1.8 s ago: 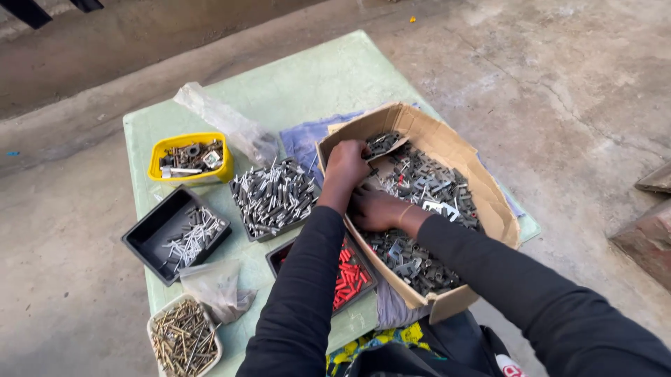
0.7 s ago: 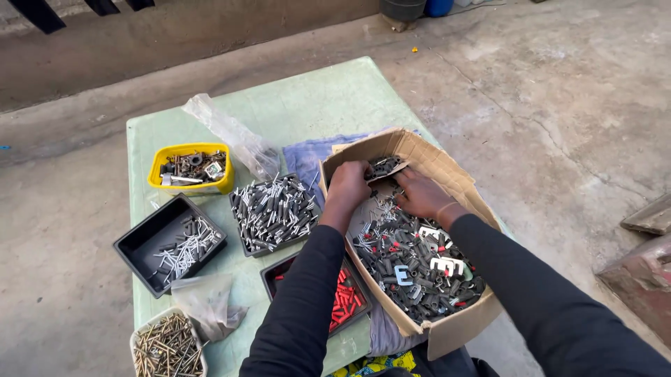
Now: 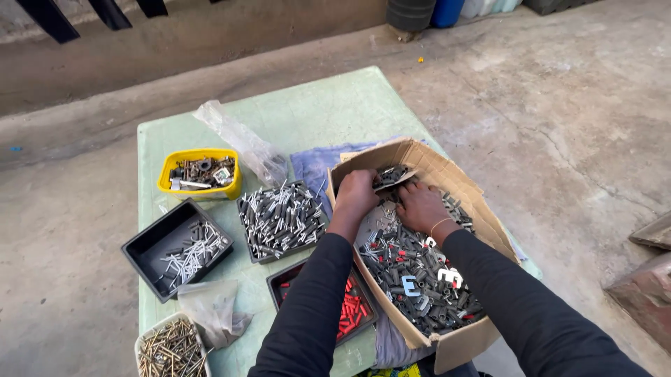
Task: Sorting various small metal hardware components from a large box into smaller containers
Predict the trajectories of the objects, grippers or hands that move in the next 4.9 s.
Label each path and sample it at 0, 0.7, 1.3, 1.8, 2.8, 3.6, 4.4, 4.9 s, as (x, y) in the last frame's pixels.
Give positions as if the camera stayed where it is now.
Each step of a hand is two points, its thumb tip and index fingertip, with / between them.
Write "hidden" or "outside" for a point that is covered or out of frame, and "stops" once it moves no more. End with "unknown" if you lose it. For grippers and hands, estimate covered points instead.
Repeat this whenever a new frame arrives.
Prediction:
cardboard divider piled with black parts: (391, 179) (392, 182) (388, 188) (380, 190) stops
small bunch of red plastic sleeves: hidden hidden hidden hidden hidden (418, 249) (420, 247) (448, 237)
left hand: (376, 193)/(379, 183) (372, 196)/(377, 190) (371, 208)/(380, 204) (382, 200)/(394, 194) (407, 219)/(410, 216) (396, 256)/(407, 251) (394, 254)/(408, 246) (398, 249)/(407, 241)
right hand: (397, 207)/(403, 198) (392, 231)/(396, 230) (426, 289)/(426, 276) (439, 271)/(431, 260) (415, 214)/(419, 205) (421, 262)/(423, 258) (417, 250)/(416, 244) (429, 245)/(429, 237)

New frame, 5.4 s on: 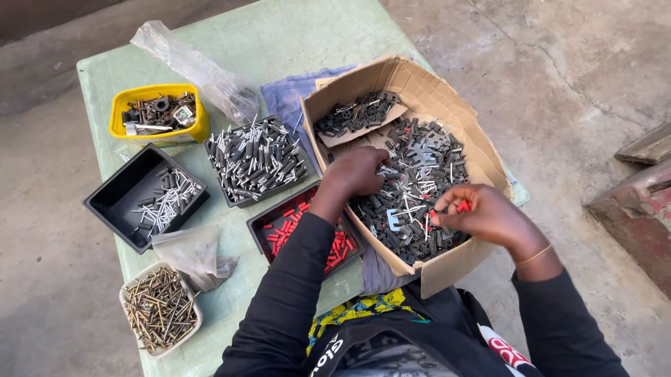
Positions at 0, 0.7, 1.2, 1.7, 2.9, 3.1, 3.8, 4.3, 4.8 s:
small bunch of red plastic sleeves: (460, 206) (492, 189) (448, 188) (437, 181) (339, 205) hidden hidden hidden hidden
left hand: (382, 178)/(386, 168) (390, 177)/(396, 168) (417, 195)/(416, 189) (415, 190)/(417, 185) (295, 223)/(315, 216) (302, 227)/(309, 217) (317, 212)/(320, 194) (369, 157)/(364, 154) (369, 157)/(368, 154)
right hand: (436, 223)/(436, 211) (464, 195)/(460, 188) (432, 198)/(430, 194) (425, 192)/(429, 192) (346, 224)/(325, 216) (335, 223)/(320, 194) (447, 171)/(437, 146) (397, 131)/(408, 127) (399, 135)/(403, 130)

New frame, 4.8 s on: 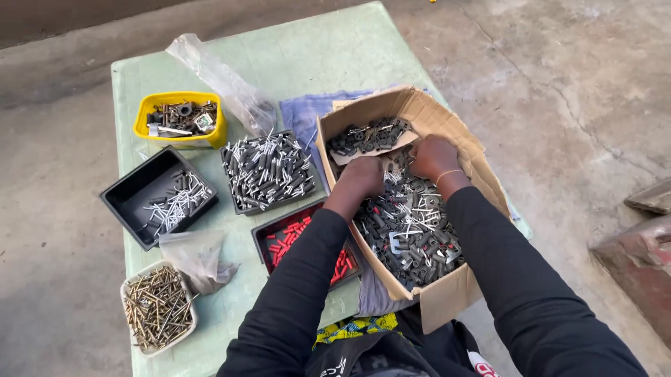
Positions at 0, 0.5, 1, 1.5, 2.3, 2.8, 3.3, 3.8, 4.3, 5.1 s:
left hand: (379, 180)/(378, 177) (382, 152)/(386, 145) (374, 128)/(385, 137) (366, 116)/(386, 134) (368, 118)/(385, 136) (380, 126)/(399, 143) (374, 122)/(388, 139) (374, 128)/(384, 145) (391, 153)/(388, 146) (378, 138)/(385, 134)
right hand: (410, 162)/(414, 158) (422, 155)/(422, 145) (428, 155)/(423, 144) (429, 171)/(414, 174) (415, 154)/(417, 156) (414, 152)/(421, 156) (423, 151)/(431, 152) (404, 165)/(410, 163) (423, 152)/(414, 145) (357, 193)/(367, 187)

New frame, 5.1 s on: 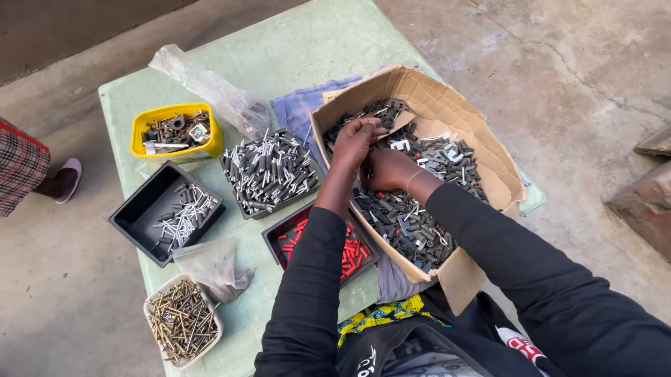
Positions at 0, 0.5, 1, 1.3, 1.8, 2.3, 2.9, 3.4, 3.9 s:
left hand: (373, 122)/(379, 118) (372, 121)/(376, 116) (334, 99)/(367, 96) (355, 100)/(383, 103) (434, 193)/(439, 165) (433, 167)/(434, 125) (380, 138)/(381, 123) (379, 141)/(383, 130) (386, 131)/(395, 138)
right hand: (359, 182)/(369, 174) (376, 168)/(375, 160) (378, 159)/(378, 152) (442, 163)/(442, 151) (450, 165)/(451, 154) (446, 167)/(449, 157) (440, 165)/(430, 157) (383, 198)/(385, 194) (405, 146)/(397, 140)

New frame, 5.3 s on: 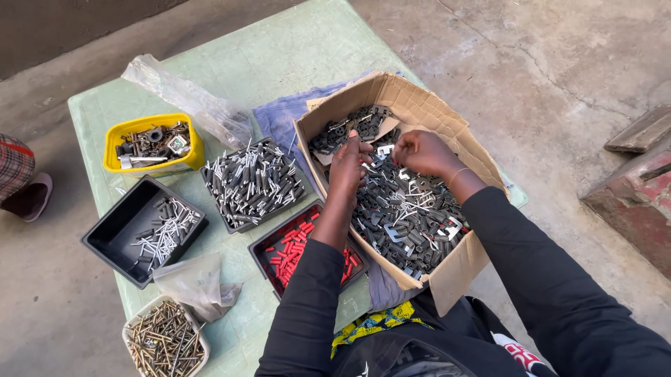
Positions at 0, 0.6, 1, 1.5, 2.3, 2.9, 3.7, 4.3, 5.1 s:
left hand: (352, 132)/(370, 148) (367, 147)/(368, 149) (371, 145)/(369, 147) (389, 165)/(388, 164) (359, 128)/(363, 149) (356, 130)/(364, 146) (344, 133)/(352, 138) (346, 133)/(354, 139) (350, 134)/(357, 140)
right hand: (396, 158)/(393, 156) (416, 149)/(411, 145) (394, 174)/(396, 164) (386, 158)/(382, 151) (367, 188)/(369, 180) (356, 206)/(364, 189) (380, 160)/(377, 149) (378, 161)/(378, 151) (395, 155)/(388, 152)

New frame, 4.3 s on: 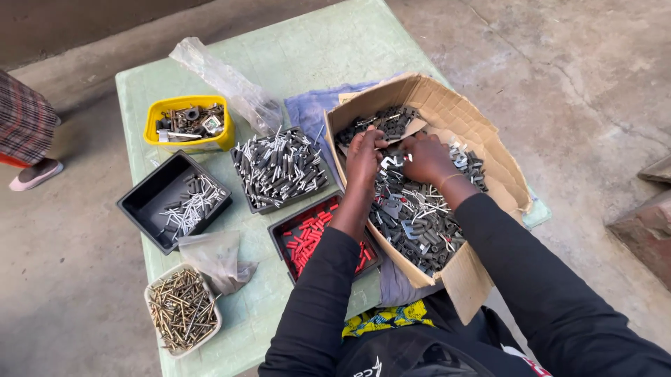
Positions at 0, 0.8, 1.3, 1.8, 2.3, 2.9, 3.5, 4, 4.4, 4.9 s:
handful of red plastic sleeves: hidden hidden (376, 153) (377, 156) (405, 157) hidden hidden (389, 169) (377, 159) (370, 153)
left hand: (374, 129)/(381, 135) (379, 130)/(384, 136) (364, 125)/(385, 135) (368, 126)/(382, 140) (401, 152)/(408, 156) (394, 154)/(404, 153) (400, 149)/(407, 149) (371, 124)/(412, 150) (365, 126)/(381, 146) (357, 124)/(377, 138)
right hand: (401, 161)/(403, 151) (420, 155)/(412, 152) (403, 158)/(408, 161) (397, 154)/(402, 154) (456, 197)/(455, 197) (478, 197)/(476, 186) (476, 198)/(477, 196) (463, 210)/(466, 202) (397, 141)/(391, 135) (387, 177)/(387, 171)

